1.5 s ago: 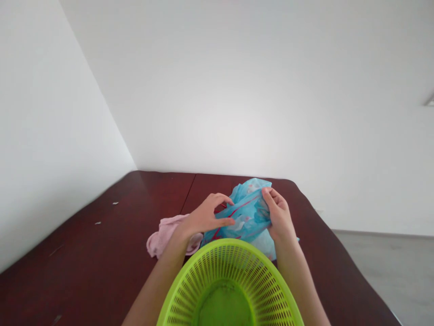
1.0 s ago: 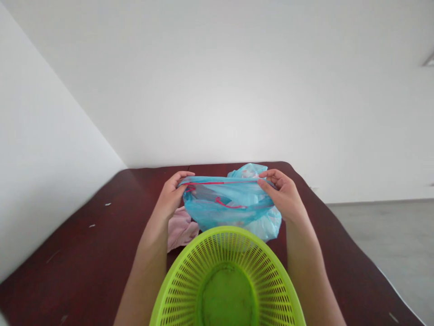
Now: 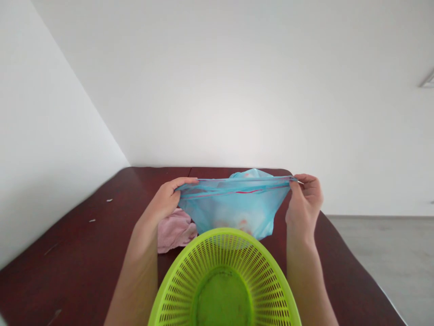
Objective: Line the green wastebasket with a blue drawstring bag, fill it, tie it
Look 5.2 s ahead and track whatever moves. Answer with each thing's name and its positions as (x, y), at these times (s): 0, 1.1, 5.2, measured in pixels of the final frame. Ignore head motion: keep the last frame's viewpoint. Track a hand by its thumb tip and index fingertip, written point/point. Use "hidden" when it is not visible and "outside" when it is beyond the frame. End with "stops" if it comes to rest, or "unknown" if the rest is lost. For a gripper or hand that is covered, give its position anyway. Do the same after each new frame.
empty blue drawstring bag: (234, 203) (236, 210) (280, 210)
white plastic bag with orange print: (239, 220) hidden (232, 200)
left hand: (180, 195)/(197, 183) (221, 206)/(221, 208) (210, 182)/(209, 179)
right hand: (290, 178)/(296, 178) (256, 184)/(261, 187) (297, 228)/(301, 232)

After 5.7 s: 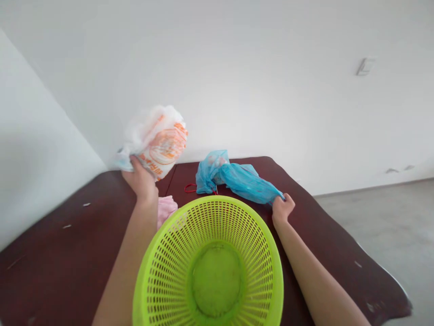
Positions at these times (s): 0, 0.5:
white plastic bag with orange print: (197, 180) (182, 185)

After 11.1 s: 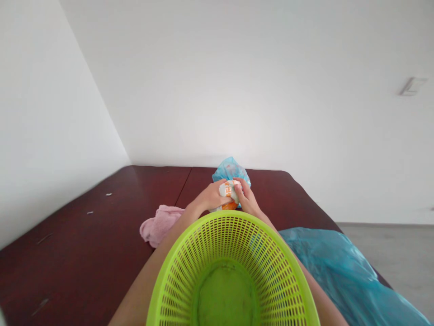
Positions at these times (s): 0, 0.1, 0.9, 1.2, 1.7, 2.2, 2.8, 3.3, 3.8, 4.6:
crumpled blue bag with red drawstring: (231, 171) (231, 171) (233, 196) (230, 196) (228, 195) (221, 199) (225, 200) (225, 199) (214, 198) (230, 202)
white plastic bag with orange print: (229, 192) (218, 193) (185, 190) stops
left hand: (232, 200)/(231, 192) (221, 199)/(218, 191) (234, 180)/(234, 179) (223, 178)/(224, 181) (205, 173)/(206, 168) (222, 174)/(221, 171) (243, 189)/(238, 183) (231, 188)/(224, 190) (228, 190)/(222, 184) (213, 184)/(206, 185)
right hand: (235, 185)/(231, 182) (231, 191)/(230, 186) (234, 185)/(237, 176) (238, 180)/(240, 187) (242, 177)/(249, 192) (234, 178)/(234, 189) (236, 178)/(237, 186) (253, 170)/(253, 175) (233, 180)/(235, 182) (269, 170)/(269, 178)

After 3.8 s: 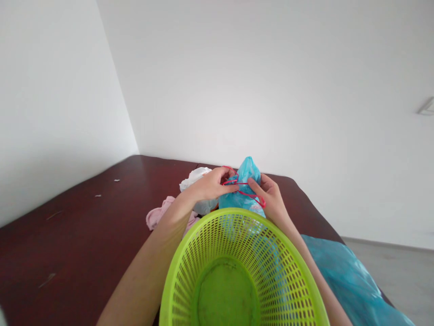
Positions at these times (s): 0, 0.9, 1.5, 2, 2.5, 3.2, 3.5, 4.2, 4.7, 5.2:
left hand: (240, 188)/(234, 182) (226, 180)/(218, 181) (242, 189)/(239, 195) (236, 185)/(239, 184) (221, 168)/(224, 166) (246, 198)/(243, 194) (248, 191)/(241, 189) (248, 183)/(237, 187) (248, 174)/(236, 179) (250, 182)/(241, 175)
right hand: (247, 178)/(247, 181) (283, 173)/(281, 181) unknown

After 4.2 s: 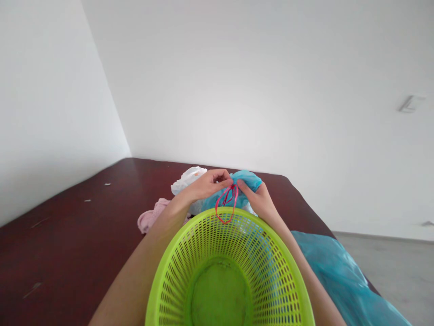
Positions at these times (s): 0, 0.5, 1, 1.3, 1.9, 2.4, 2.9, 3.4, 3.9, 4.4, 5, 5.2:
left hand: (237, 183)/(228, 187) (237, 173)/(227, 178) (239, 181)/(232, 174) (236, 181)/(235, 177) (241, 180)/(242, 181) (237, 185)/(238, 186) (215, 164)/(217, 166) (233, 190)/(238, 188) (234, 181)/(237, 183) (239, 177)/(238, 182) (202, 152)/(204, 156) (202, 154)/(201, 158)
right hand: (236, 180)/(234, 184) (240, 179)/(238, 180) (252, 174)/(260, 169) (241, 183)/(241, 185) (238, 185)/(241, 185) (243, 187)/(243, 190) (274, 171)/(275, 177) (272, 167)/(267, 175) (274, 168)/(293, 161) (240, 187)/(239, 188) (284, 177)/(284, 179) (296, 176)/(295, 180)

